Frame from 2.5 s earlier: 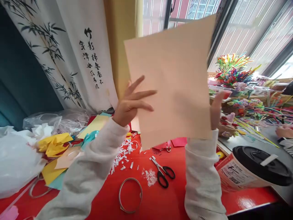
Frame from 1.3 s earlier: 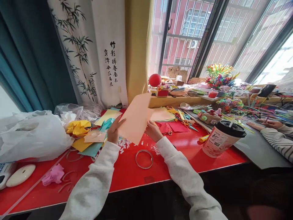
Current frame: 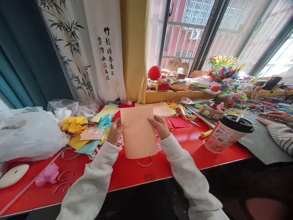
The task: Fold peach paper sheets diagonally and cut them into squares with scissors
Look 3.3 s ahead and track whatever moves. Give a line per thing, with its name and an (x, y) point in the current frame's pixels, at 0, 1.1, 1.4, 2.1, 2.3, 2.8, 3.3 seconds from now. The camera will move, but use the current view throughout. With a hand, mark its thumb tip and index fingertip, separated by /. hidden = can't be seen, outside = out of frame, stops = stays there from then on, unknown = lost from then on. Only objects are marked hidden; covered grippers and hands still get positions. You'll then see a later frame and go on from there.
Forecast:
peach paper sheet: (138, 131) (147, 131) (149, 140) (147, 143) (147, 143) (146, 139) (138, 139)
left hand: (129, 122)/(127, 118) (85, 122)/(106, 133) (111, 133)/(123, 154) unknown
right hand: (149, 118)/(147, 117) (155, 117)/(156, 118) (152, 121)/(154, 120) (150, 123)/(152, 123) (151, 122)/(152, 122) (151, 121)/(152, 121) (148, 122)/(148, 121)

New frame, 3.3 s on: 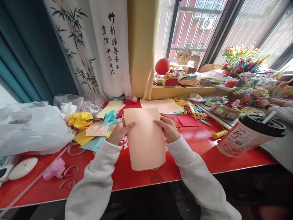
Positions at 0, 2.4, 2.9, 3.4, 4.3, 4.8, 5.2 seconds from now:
peach paper sheet: (145, 138) hidden (144, 203) (149, 177) (147, 154) (149, 150) (149, 144)
right hand: (155, 120)/(155, 119) (169, 180)/(169, 152) (173, 174)/(170, 160) (167, 155)/(163, 148) (170, 187)/(164, 178) (180, 186)/(175, 174) (180, 180)/(172, 169)

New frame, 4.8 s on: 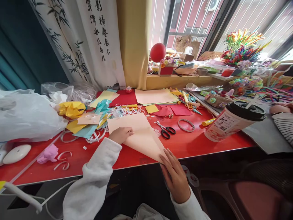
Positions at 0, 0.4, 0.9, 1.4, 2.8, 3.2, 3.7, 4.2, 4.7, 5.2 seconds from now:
peach paper sheet: (139, 136) (140, 131) (141, 131) (142, 131) (142, 131) (144, 128) (141, 129) (141, 129) (138, 130) (138, 130)
left hand: (133, 132)/(131, 135) (136, 127)/(134, 129) (137, 127)/(136, 127) (138, 127)/(137, 128) (139, 127)/(137, 128) (135, 122)/(135, 119) (160, 160)/(162, 153) (156, 160)/(159, 151) (129, 152)/(132, 143) (125, 149)/(127, 141)
right hand: (165, 166)/(160, 155) (166, 161)/(159, 151) (166, 161)/(160, 152) (167, 163)/(161, 153) (167, 164)/(162, 155) (166, 164)/(162, 154) (167, 161)/(162, 154) (168, 160)/(162, 154) (169, 163)/(162, 155) (168, 164)/(162, 155)

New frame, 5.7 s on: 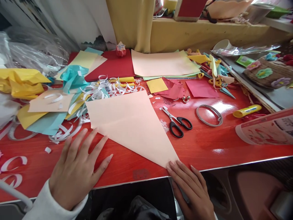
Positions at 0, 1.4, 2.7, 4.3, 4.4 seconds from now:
peach paper sheet: (132, 124) (126, 125) (123, 128) (210, 139) (214, 124)
left hand: (107, 157)/(106, 134) (147, 182)/(157, 163) (88, 156)/(93, 137) (65, 131)/(69, 117) (67, 143)/(68, 128)
right hand: (176, 181)/(167, 169) (185, 177)/(178, 173) (186, 175)/(178, 175) (239, 177)/(246, 162) (241, 179)/(252, 166)

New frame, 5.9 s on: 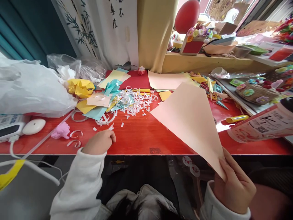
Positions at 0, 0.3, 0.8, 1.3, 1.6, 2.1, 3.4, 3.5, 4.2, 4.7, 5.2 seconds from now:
peach paper sheet: (192, 119) (188, 120) (187, 120) (186, 122) (184, 123) hidden (183, 126) (183, 126) (181, 130) stops
right hand: (218, 157)/(228, 152) (214, 159)/(223, 153) (216, 161)/(225, 156) (214, 162)/(222, 157) (215, 163)/(222, 157) unknown

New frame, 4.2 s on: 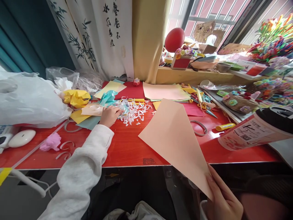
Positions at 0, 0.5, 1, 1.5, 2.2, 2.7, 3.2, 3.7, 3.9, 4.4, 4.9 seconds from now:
peach paper sheet: (175, 139) (173, 139) (173, 140) (176, 140) (175, 139) (143, 114) (135, 163) (131, 163) (123, 175) (140, 160) (145, 151)
left hand: (123, 110)/(121, 115) (119, 108)/(121, 108) (118, 106)/(120, 100) (120, 104)/(122, 104) (117, 104)/(120, 99) (133, 141)/(132, 127) (122, 160)/(124, 150) (117, 159)/(122, 150) (117, 161)/(120, 150) (92, 185)/(95, 186) (138, 175)/(142, 177)
right hand: (206, 178)/(211, 170) (204, 177)/(207, 169) (205, 178)/(208, 170) (208, 178)/(210, 170) (207, 177)/(210, 170) (169, 186)/(161, 175) (161, 195)/(153, 181) (158, 173)/(148, 171) (148, 187)/(142, 198) (148, 176)/(146, 176) (151, 170)/(150, 167)

